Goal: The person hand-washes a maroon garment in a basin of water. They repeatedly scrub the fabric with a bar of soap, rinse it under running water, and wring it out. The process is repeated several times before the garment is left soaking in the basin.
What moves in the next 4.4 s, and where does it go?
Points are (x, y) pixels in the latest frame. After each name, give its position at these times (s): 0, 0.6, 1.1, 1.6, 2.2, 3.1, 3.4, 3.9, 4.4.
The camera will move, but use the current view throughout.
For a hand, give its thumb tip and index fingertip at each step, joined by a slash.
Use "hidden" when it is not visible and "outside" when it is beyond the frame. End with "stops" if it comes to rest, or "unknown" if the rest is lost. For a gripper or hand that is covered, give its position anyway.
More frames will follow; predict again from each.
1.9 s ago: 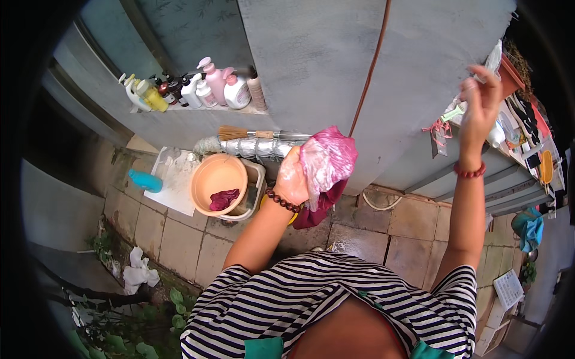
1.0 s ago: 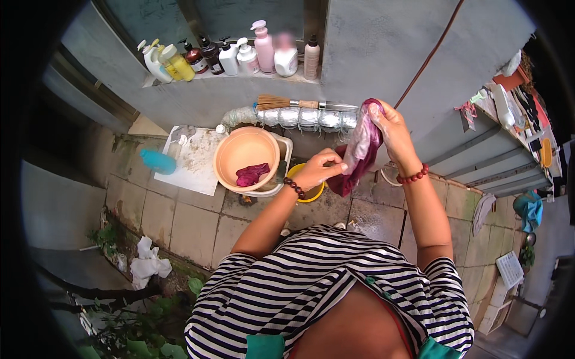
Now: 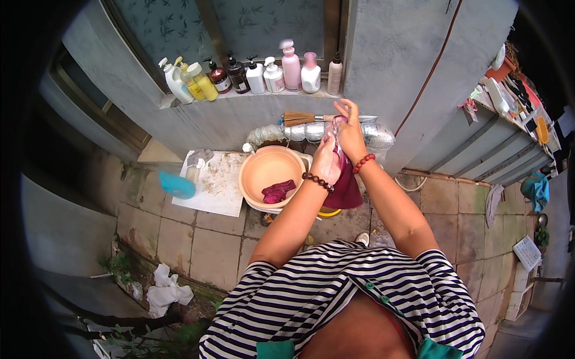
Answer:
maroon underwear: (344, 180) (334, 186) (369, 182) (432, 211) (445, 234) (447, 265) (437, 264) (459, 248) (464, 248)
left hand: (330, 131)/(336, 121) (328, 126)/(333, 115) (370, 146)/(378, 132) (414, 177)/(419, 175) (433, 206)/(431, 197) (462, 198)/(466, 213) (460, 198)/(460, 214) (473, 207)/(475, 218) (477, 210)/(478, 219)
right hand: (337, 121)/(335, 106) (329, 133)/(315, 118) (371, 135)/(369, 115) (454, 170)/(451, 172) (470, 216)/(467, 207) (461, 219)/(462, 217) (465, 215)/(462, 219) (485, 199)/(478, 205) (504, 210)/(493, 214)

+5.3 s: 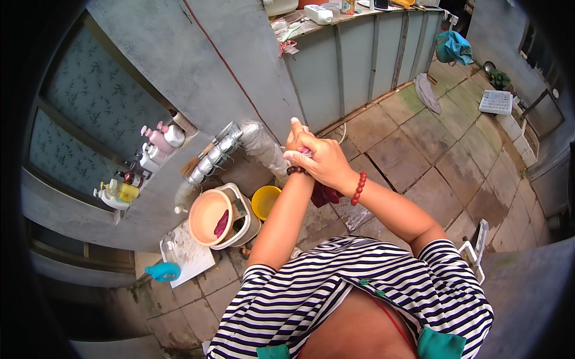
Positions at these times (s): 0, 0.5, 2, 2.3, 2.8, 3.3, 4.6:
maroon underwear: (322, 188) (342, 160) (332, 150) (339, 138) (347, 167) (322, 189) (328, 172)
left hand: (294, 121)/(308, 129) (309, 112)/(325, 119) (298, 113)/(297, 115) (302, 117)/(306, 125) (319, 113)/(336, 126) (296, 122)/(312, 137) (307, 150)/(306, 132)
right hand: (291, 154)/(302, 149) (318, 92)/(326, 104) (335, 111)/(345, 117) (358, 89)/(362, 98) (323, 97)/(336, 113) (304, 125)/(310, 136) (309, 120)/(314, 128)

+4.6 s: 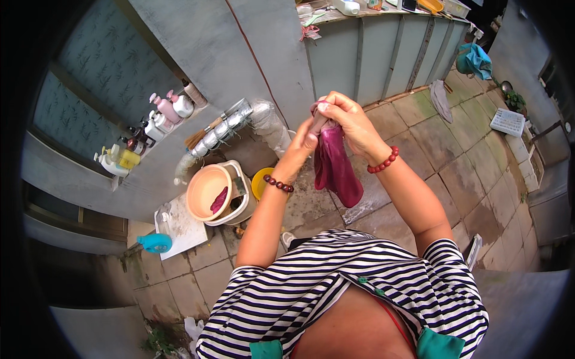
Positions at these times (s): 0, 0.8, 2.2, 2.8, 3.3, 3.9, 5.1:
maroon underwear: (334, 160) (320, 173) (353, 156) (364, 144) (367, 128) (369, 136) (288, 151)
left hand: (316, 135)/(316, 117) (288, 115)/(299, 117) (357, 108)/(365, 116) (372, 93)/(374, 114) (364, 80)/(377, 92) (361, 88)/(370, 102) (285, 151)/(285, 142)
right hand: (322, 104)/(326, 113) (306, 128)/(299, 109) (363, 82)/(353, 93) (372, 74)/(359, 73) (375, 81)/(368, 68) (385, 90)/(371, 74) (294, 123)/(290, 129)

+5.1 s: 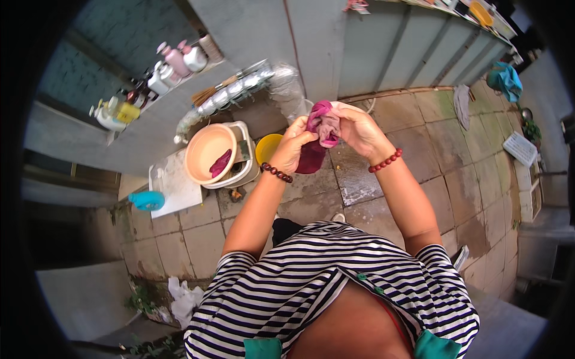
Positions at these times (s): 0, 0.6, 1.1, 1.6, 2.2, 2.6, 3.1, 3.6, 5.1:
maroon underwear: (319, 135) (219, 157) (192, 154) (193, 151) (218, 159) (222, 155) (220, 159) (211, 157) (205, 149)
left hand: (315, 132)/(316, 122) (203, 144)/(206, 144) (160, 153)/(167, 153) (174, 161)/(172, 159) (214, 169)/(204, 160) (211, 156)/(202, 155) (207, 162)/(208, 163) (203, 150)/(211, 148) (205, 158)/(203, 150)
right hand: (334, 106)/(328, 110) (210, 148)/(209, 145) (204, 135)/(205, 138) (202, 135)/(201, 132) (215, 156)/(210, 152) (222, 163)/(220, 156) (223, 155)/(227, 148) (201, 163)/(202, 159) (215, 162)/(219, 157)

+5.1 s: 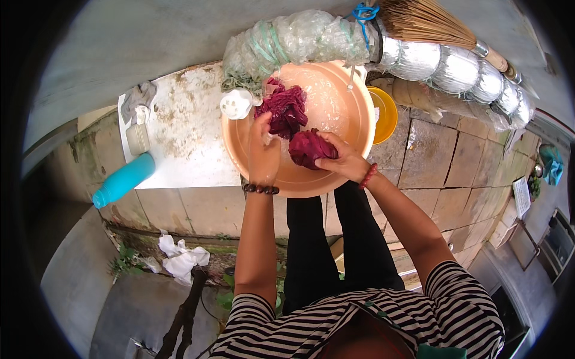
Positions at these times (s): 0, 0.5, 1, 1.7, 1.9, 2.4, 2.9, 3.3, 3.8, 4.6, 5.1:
maroon underwear: (311, 149) (342, 141) (345, 163) (312, 183) (314, 171) (488, 226) (539, 269) (536, 264) (526, 284) (522, 268) (540, 255)
left hand: (281, 135)/(274, 110) (312, 132)/(312, 124) (291, 133)/(318, 120) (296, 147)/(311, 142) (283, 137)/(302, 133) (426, 188)/(430, 174) (549, 190)/(551, 180) (551, 192)/(546, 180) (537, 266)/(538, 255) (532, 242)/(531, 231) (541, 221)/(541, 221)
right hand: (315, 159)/(315, 138) (358, 107)/(335, 116) (344, 170)/(347, 143) (291, 172)/(281, 152) (312, 111)/(296, 135) (525, 179)/(503, 164) (539, 270)/(548, 247) (542, 270)/(541, 262) (540, 265)/(544, 258) (540, 249)/(545, 234) (531, 247)/(537, 233)

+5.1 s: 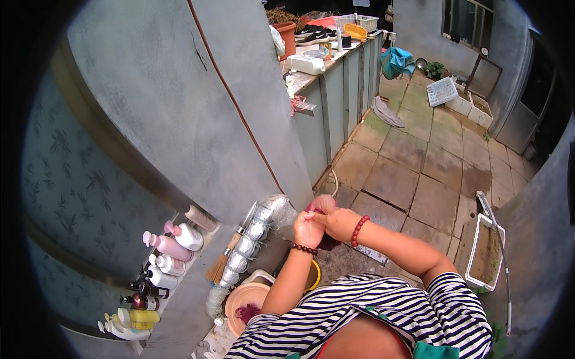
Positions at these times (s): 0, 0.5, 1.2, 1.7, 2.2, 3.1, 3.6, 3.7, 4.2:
maroon underwear: (323, 215) (297, 183) (299, 166) (310, 170) (303, 164) (313, 176) (309, 197) (307, 188) (309, 205)
soap bar in white mesh bag: (278, 41) (278, 41) (278, 41) (276, 39) outside (281, 136) (288, 170) (283, 161) (285, 172)
left hand: (310, 212)/(319, 205) (285, 181)/(291, 171) (280, 166)/(282, 155) (302, 166)/(301, 157) (292, 165)/(288, 154) (283, 161)/(291, 147) (280, 170)/(288, 157) (280, 170)/(289, 157) (275, 178)/(284, 162)
right hand: (327, 221)/(318, 214) (318, 205)/(312, 193) (315, 124)/(306, 118) (276, 50)/(271, 42) outside (284, 145)/(275, 134) (287, 171)/(280, 168) (284, 164)/(276, 160) (285, 177)/(280, 169)

